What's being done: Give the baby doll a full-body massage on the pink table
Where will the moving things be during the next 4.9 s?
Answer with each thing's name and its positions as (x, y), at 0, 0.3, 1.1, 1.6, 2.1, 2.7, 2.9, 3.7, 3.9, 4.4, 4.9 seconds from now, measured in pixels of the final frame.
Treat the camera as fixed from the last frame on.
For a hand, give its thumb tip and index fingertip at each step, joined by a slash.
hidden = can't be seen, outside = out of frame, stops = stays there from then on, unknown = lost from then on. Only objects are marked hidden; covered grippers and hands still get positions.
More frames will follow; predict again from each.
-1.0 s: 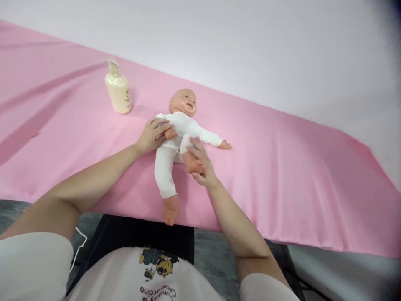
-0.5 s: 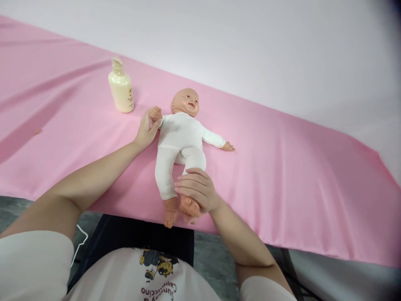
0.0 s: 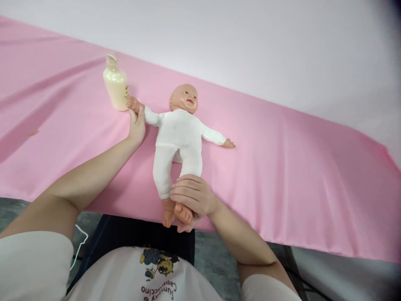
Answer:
left hand: (141, 108)/(131, 95) (155, 120)/(155, 106) (169, 133)/(173, 121) (144, 110)/(138, 95) (153, 117)/(149, 101) (170, 135)/(175, 128) (166, 129)/(168, 118) (127, 99)/(118, 99) (119, 100)/(115, 100) (113, 104)/(111, 102) unknown
right hand: (175, 229)/(170, 203) (186, 208)/(180, 178) (185, 184)/(181, 157) (182, 234)/(175, 201) (187, 225)/(177, 198) (179, 174)/(176, 156) (182, 187)/(179, 166) (188, 230)/(181, 213) (189, 231)/(181, 212) (199, 233)/(191, 205) (211, 176)/(209, 162)

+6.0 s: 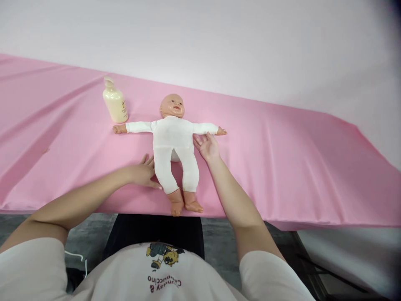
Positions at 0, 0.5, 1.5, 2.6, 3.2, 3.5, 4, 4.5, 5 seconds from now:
left hand: (161, 189)/(169, 165) (158, 194)/(189, 176) (158, 187)/(171, 191) (154, 187)/(164, 194) (148, 193)/(155, 198) (151, 161)/(157, 179) (160, 147)/(166, 165) (154, 187)/(163, 200) (149, 200)/(157, 207)
right hand: (206, 132)/(204, 130) (209, 130)/(205, 128) (213, 127)/(208, 126) (204, 130)/(204, 127) (214, 128)/(209, 130) (208, 130)/(209, 128) (195, 139)/(193, 129) (205, 132)/(206, 130) unknown

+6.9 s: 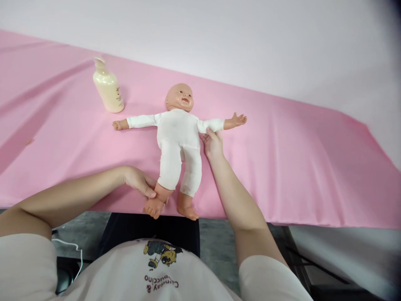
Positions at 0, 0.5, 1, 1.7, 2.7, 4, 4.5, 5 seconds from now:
left hand: (155, 197)/(160, 210) (154, 189)/(162, 201) (159, 150)/(168, 167) (151, 189)/(163, 195) unknown

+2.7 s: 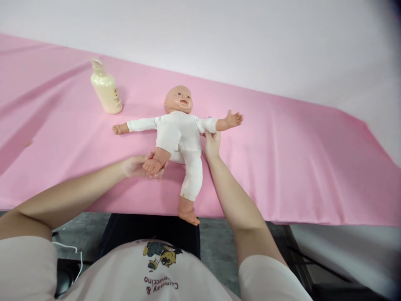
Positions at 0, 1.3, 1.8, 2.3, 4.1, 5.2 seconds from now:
right hand: (206, 127)/(205, 121) (212, 124)/(209, 127) (211, 125)/(209, 124) (197, 132)/(195, 120) (198, 132)/(194, 122) (209, 124)/(208, 125)

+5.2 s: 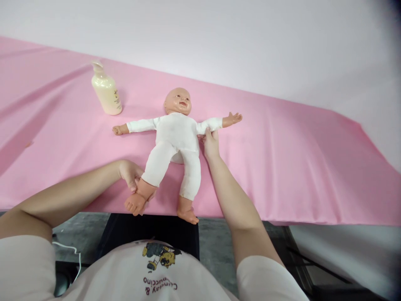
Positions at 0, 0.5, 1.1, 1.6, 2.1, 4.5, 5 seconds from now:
left hand: (135, 193)/(144, 203) (140, 187)/(149, 201) (154, 149)/(164, 167) (150, 178)/(163, 188) (143, 196)/(152, 203) (141, 190)/(151, 200) (148, 158)/(159, 176)
right hand: (207, 125)/(207, 126) (210, 124)/(208, 127) (197, 134)/(192, 124) (196, 132)/(201, 120) (227, 126)/(211, 127) unknown

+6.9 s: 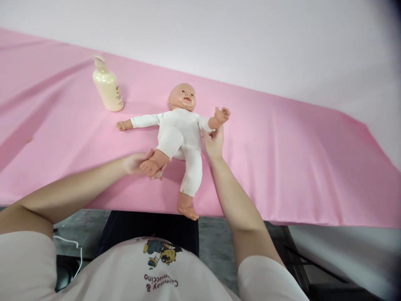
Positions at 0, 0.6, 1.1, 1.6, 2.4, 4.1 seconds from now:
left hand: (155, 145)/(159, 172) (154, 141)/(160, 166) (145, 182)/(157, 192) (145, 191)/(155, 195) (161, 148)/(165, 168) unknown
right hand: (203, 128)/(211, 116) (197, 137)/(191, 124) (209, 125)/(218, 115) (214, 125)/(219, 122) (196, 133)/(191, 124) (204, 128)/(207, 120)

